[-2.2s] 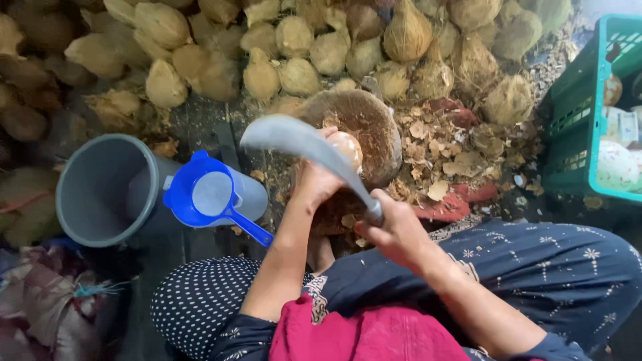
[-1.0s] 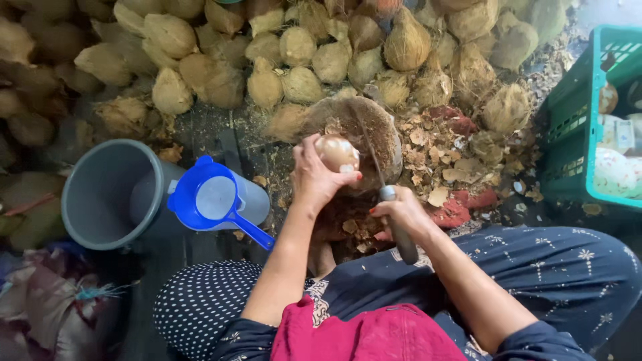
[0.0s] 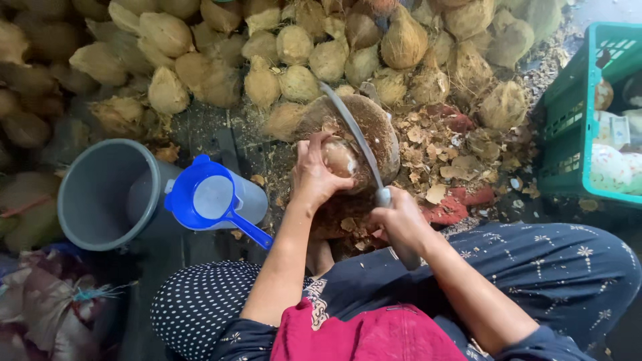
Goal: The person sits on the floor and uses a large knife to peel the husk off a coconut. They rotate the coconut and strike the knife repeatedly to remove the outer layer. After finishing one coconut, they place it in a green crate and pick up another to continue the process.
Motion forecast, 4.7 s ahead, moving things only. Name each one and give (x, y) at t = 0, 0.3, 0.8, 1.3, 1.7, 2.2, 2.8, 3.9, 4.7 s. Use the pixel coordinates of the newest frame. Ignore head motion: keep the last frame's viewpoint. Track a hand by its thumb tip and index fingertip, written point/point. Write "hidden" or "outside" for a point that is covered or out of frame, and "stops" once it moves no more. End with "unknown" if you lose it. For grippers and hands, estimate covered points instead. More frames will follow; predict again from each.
large curved knife: (371, 162) (375, 169) (380, 170) (376, 171) (358, 162) (382, 176) (338, 163) (379, 171) (357, 164)
left hand: (354, 184)/(329, 137) (352, 187)/(327, 138) (348, 164)/(315, 150) (364, 186)/(330, 141) (363, 187)/(334, 143) (352, 192)/(328, 132) (360, 172)/(340, 133) (361, 190)/(327, 140) (350, 193)/(320, 150)
right hand: (366, 220)/(371, 208) (372, 215)/(376, 207) (376, 212)/(381, 204) (375, 224)/(379, 209) (374, 217)/(379, 199) (380, 223)/(384, 219) (369, 227)/(373, 210) (372, 214)/(379, 211) (372, 220)/(378, 204)

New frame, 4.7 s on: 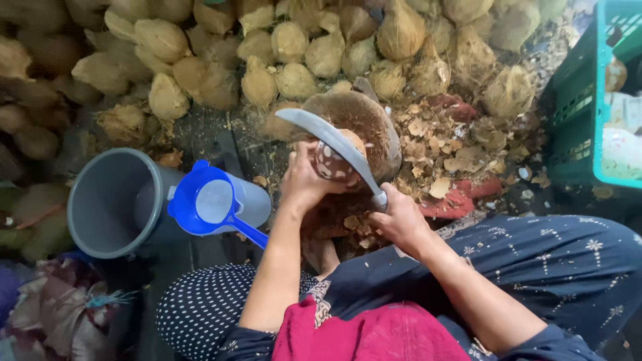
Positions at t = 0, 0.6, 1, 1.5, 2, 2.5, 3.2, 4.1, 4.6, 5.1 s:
large curved knife: (355, 160) (427, 148) (413, 161) (375, 157) (366, 151) (364, 160) (379, 165) (386, 162) (384, 160) (340, 160)
left hand: (348, 191)/(316, 148) (347, 188)/(315, 123) (337, 166)/(334, 112) (365, 187)/(341, 130) (366, 183)/(339, 128) (367, 174)/(335, 126) (360, 180)/(337, 127) (340, 197)/(346, 131) (337, 196)/(322, 136) (366, 183)/(342, 126)
right hand: (372, 217)/(378, 200) (398, 185)/(406, 182) (396, 190)/(399, 191) (380, 228)/(382, 215) (372, 227)/(379, 219) (369, 224)/(374, 212) (369, 210)/(376, 208) (384, 211)/(389, 203) (378, 217)/(385, 212) (368, 219)/(380, 207)

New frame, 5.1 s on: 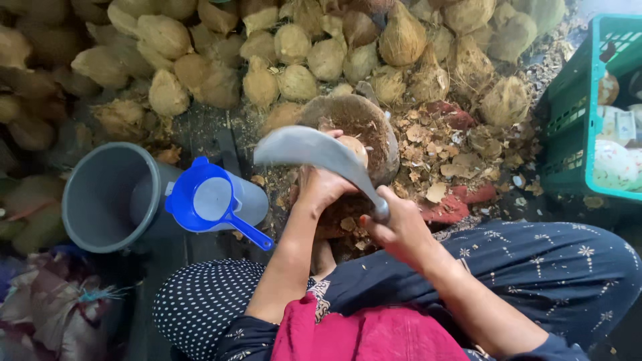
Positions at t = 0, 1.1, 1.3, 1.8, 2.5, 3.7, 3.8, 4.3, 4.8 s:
large curved knife: (339, 162) (384, 168) (331, 164) (364, 158) (377, 177) (424, 179) stops
smooth brown coconut with white patches: (348, 153) (348, 158) (348, 152) (347, 158) (340, 156) outside outside (621, 85) (621, 85)
left hand: (364, 186)/(342, 129) (362, 188)/(346, 137) (359, 179)/(344, 132) (364, 178)/(334, 136) (359, 182)/(326, 133) (432, 204)/(436, 172) (396, 202)/(396, 170) (300, 163)/(279, 131) (279, 160)/(263, 135)
right hand: (365, 221)/(377, 210) (378, 217)/(385, 209) (363, 227)/(368, 207) (373, 217)/(377, 204) (365, 214)/(372, 208) outside outside (501, 94)/(492, 98) (457, 59)/(457, 57)

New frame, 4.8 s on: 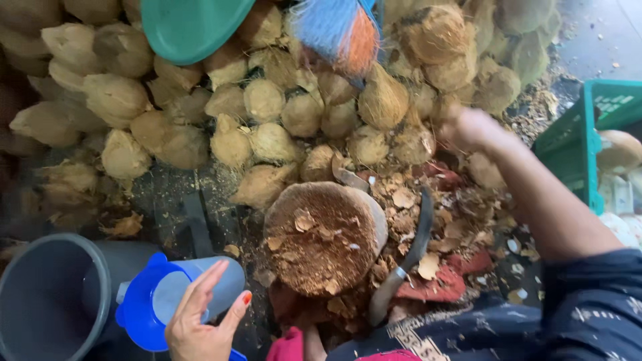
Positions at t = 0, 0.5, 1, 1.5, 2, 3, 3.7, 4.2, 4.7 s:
large curved knife: (417, 251) (417, 251) (417, 251) (417, 251) (417, 251) (417, 251) (417, 251) (418, 243) (322, 284)
round hairy coconut: (437, 35) (423, 34) (417, 57) (417, 57) (414, 70) (371, 163) (291, 301) (271, 298) (216, 263)
pointed husky coconut: (382, 99) (382, 99) (377, 102) (378, 107) (370, 99) (385, 150) stops
left hand: (246, 292)/(224, 263) (239, 292)/(225, 259) (253, 307)/(240, 270) (259, 313)/(251, 275) (266, 313)/(255, 274) outside/(260, 349) (320, 298)/(275, 243) (312, 306)/(248, 255) (184, 285)/(198, 251)
right hand: (444, 133)/(444, 127) (418, 66)/(434, 19) (369, 89)/(384, 96) (437, 98)/(433, 112) (390, 97)/(437, 75) (367, 149)/(379, 140) (335, 282)/(327, 242) (377, 291)/(400, 266) outside/(331, 333)

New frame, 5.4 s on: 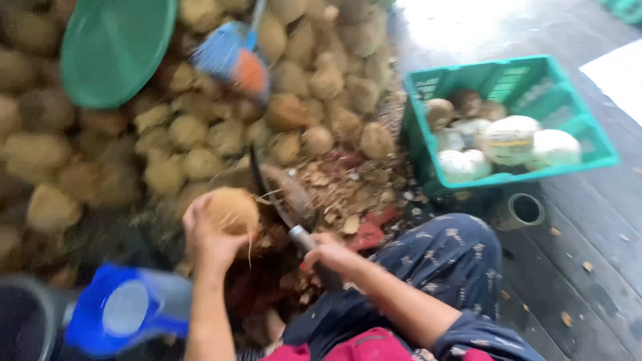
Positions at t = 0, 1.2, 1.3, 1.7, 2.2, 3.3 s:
large curved knife: (286, 219) (273, 217) (268, 180) (268, 184) (278, 163) (266, 233)
round hairy coconut: (230, 214) (231, 215) (235, 214) (235, 212) (234, 218) (225, 229)
left hand: (255, 234)/(210, 196) (253, 245)/(216, 193) (257, 244)/(221, 192) (255, 238)/(219, 188) (250, 247)/(227, 195) (254, 240)/(227, 211)
right hand: (305, 270)/(299, 253) (296, 270)/(298, 258) (292, 267)/(293, 250) (296, 269)/(292, 255) (299, 253)/(298, 242) (290, 288)/(294, 276)

